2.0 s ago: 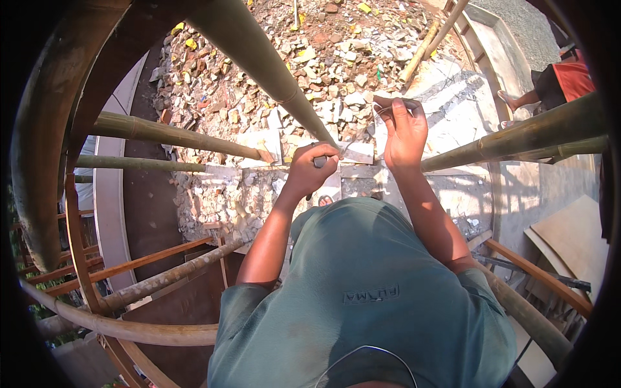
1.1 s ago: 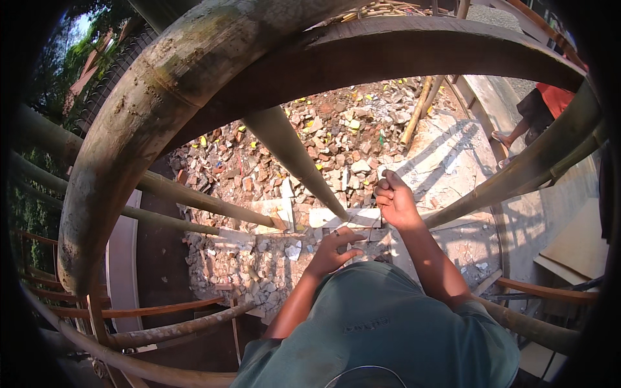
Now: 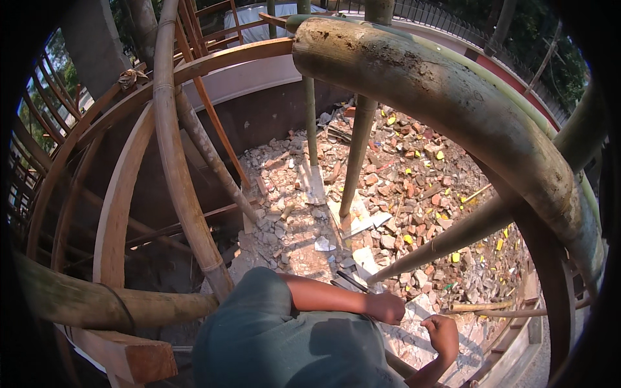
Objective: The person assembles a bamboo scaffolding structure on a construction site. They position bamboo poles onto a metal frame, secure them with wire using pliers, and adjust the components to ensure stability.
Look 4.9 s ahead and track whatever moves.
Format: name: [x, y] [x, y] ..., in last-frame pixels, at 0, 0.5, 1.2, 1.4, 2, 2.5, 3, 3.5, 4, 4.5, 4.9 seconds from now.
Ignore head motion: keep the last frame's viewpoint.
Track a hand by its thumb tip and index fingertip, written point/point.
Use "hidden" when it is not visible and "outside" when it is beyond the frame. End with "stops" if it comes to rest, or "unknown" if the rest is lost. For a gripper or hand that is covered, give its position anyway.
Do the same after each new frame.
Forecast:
black-handled pincer pliers: [357, 285] [360, 294] hidden hidden hidden [351, 267] [345, 260] [349, 258] [335, 267] [323, 246] [328, 220]
thin piece of tie wire: [414, 320] [417, 289] [399, 296] [403, 299] [405, 281] [381, 261] [375, 251] [378, 243] [321, 225] [312, 215] [307, 210]
left hand: [398, 324]/[391, 319] [405, 290]/[406, 291] [398, 313]/[400, 310] [402, 308]/[399, 307] [402, 276]/[408, 273] [373, 219]/[378, 232] [353, 210]/[353, 222] [348, 210]/[350, 223] [312, 221]/[321, 230] [328, 210]/[335, 216] [309, 211]/[316, 211]
right hand: [423, 322]/[426, 323] [426, 292]/[429, 283] [399, 302]/[400, 293] [402, 301]/[405, 293] [405, 291]/[398, 294] [396, 299]/[388, 305] [400, 282]/[394, 285] [410, 272]/[405, 273] [398, 255]/[391, 260] [356, 258]/[355, 264] [325, 193]/[327, 193]

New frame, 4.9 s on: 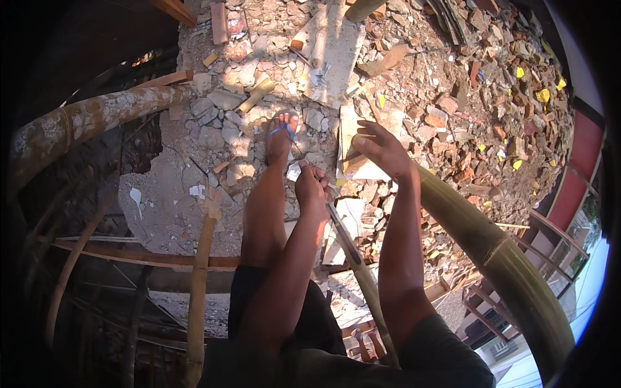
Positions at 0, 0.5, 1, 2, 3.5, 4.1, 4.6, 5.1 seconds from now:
black-handled pincer pliers: [338, 223] [348, 173] [344, 179] [302, 342] [322, 317] [311, 375] [313, 374] [265, 296]
thin piece of tie wire: [302, 158] [316, 99] [321, 122] [328, 316] hidden hidden hidden hidden
long bent tie wire: hidden [354, 31] [426, 68] [362, 314] [341, 359] [347, 362] [334, 364] [310, 364]
left hand: [305, 161]/[321, 174] [327, 119]/[342, 141] [316, 126]/[325, 142] [327, 310]/[331, 304] [283, 288]/[295, 297] [305, 378]/[323, 373] outside/[345, 385] [223, 292]/[241, 306]
right hand: [361, 138]/[361, 124] [368, 29]/[365, 31] [414, 67]/[400, 74] [371, 335]/[360, 345] [367, 376]/[358, 378] [369, 360]/[364, 359] [340, 361]/[339, 354] outside

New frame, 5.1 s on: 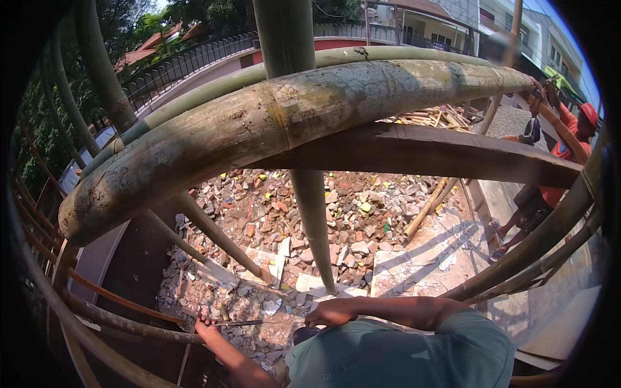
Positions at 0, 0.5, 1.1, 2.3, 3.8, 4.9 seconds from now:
black-handled pincer pliers: [231, 323] [244, 296] [252, 290] hidden hidden hidden
long bent tie wire: [267, 323] [280, 300] [296, 302] hidden hidden hidden
thick weathered bamboo pole: [315, 105] [315, 105] [315, 105] [341, 103] [361, 101] [356, 100]
left hand: [195, 314]/[198, 312] [216, 273]/[220, 277] [230, 272]/[229, 276] [80, 248]/[100, 249] [67, 215]/[84, 213] [67, 219]/[75, 200]
right hand: [314, 327]/[313, 327] [321, 317]/[318, 314] [340, 321]/[337, 320] [425, 119]/[437, 68] [419, 107]/[425, 61] [420, 106]/[427, 61]

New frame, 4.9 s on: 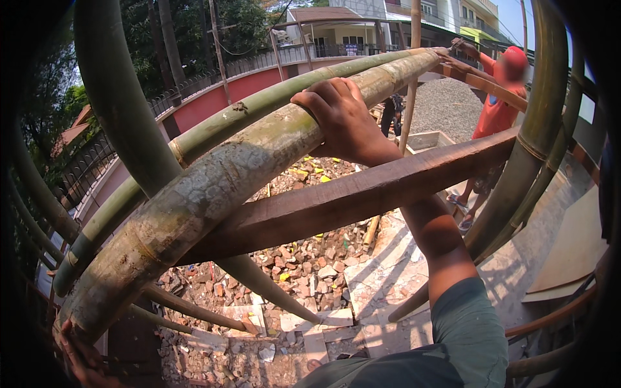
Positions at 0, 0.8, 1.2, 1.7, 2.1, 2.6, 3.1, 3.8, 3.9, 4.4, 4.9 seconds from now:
black-handled pincer pliers: hidden hidden hidden hidden hidden [126, 368] [254, 357] [264, 351] [263, 355] [294, 366] hidden
long bent tie wire: hidden hidden hidden hidden hidden [65, 321] [278, 320] [261, 303] [276, 338] [319, 345] [326, 344]
thick weathered bamboo pole: [247, 160] [240, 166] [241, 167] [239, 167] [240, 166] [230, 175] [222, 114] stops
right hand: [308, 145]/[296, 98] [308, 144]/[297, 98] [308, 143]/[298, 99] [307, 142]/[298, 99] [308, 142]/[299, 97] [374, 205]/[372, 203] [320, 331]/[310, 316] [279, 336]/[276, 325] [288, 327]/[282, 310] [308, 338]/[312, 338] [317, 327]/[306, 322]

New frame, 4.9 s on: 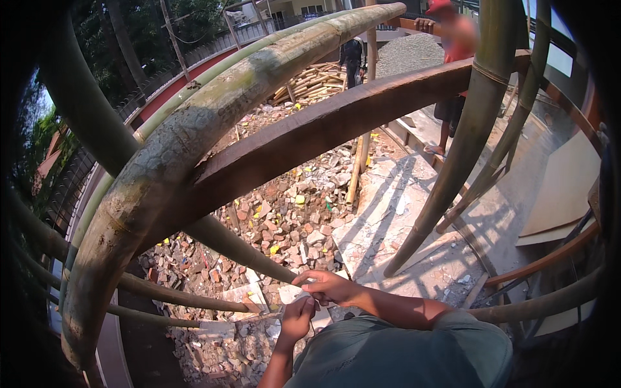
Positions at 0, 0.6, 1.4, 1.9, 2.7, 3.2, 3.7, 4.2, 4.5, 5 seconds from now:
black-handled pincer pliers: hidden hidden [309, 319] [311, 322] hidden hidden [316, 283] [337, 291] [350, 295] [372, 302]
long bent tie wire: [318, 305] [319, 303] [346, 298] [351, 303] [345, 302] [349, 295] [352, 284] [341, 279] [341, 285] [345, 272]
left hand: [310, 298]/[317, 309] [321, 307]/[322, 317] [345, 302]/[346, 302] [349, 304]/[346, 307] [344, 304]/[340, 310] [348, 301]/[348, 299] [347, 290]/[351, 284] [335, 270]/[339, 273] [335, 273]/[343, 278] [341, 269]/[346, 273]
right hand: [306, 289]/[295, 285] [334, 305]/[328, 303] [352, 300]/[351, 296] [359, 304]/[362, 303] [349, 301]/[357, 305] [352, 293]/[359, 299] [353, 283]/[360, 293] [339, 307]/[346, 302] [328, 303]/[332, 294] [372, 304]/[370, 309]

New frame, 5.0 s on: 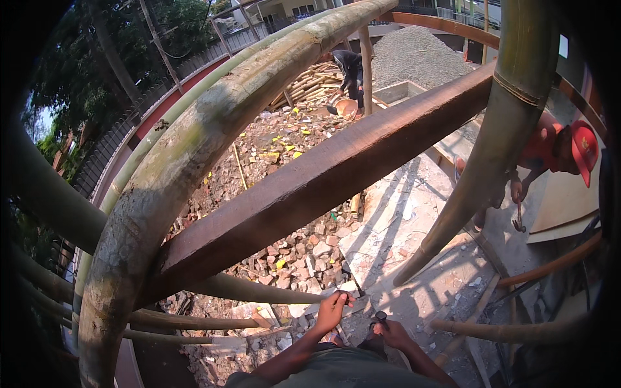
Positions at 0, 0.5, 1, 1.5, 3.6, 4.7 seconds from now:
black-handled pincer pliers: [379, 322] [445, 303] [403, 312] [396, 320] [508, 258] [544, 230]
long bent tie wire: [349, 297] [392, 294] [315, 279] [292, 270] [520, 235] [554, 206]
left hand: [345, 295]/[351, 297] [394, 296]/[391, 299] [327, 280]/[330, 285] [288, 274]/[290, 273] [295, 291]/[292, 295] [301, 287]/[298, 291]
right hand: [379, 324]/[377, 329] [437, 302]/[433, 310] [394, 313]/[391, 317] [386, 319]/[385, 323] [518, 246]/[516, 244] [554, 218]/[551, 214]

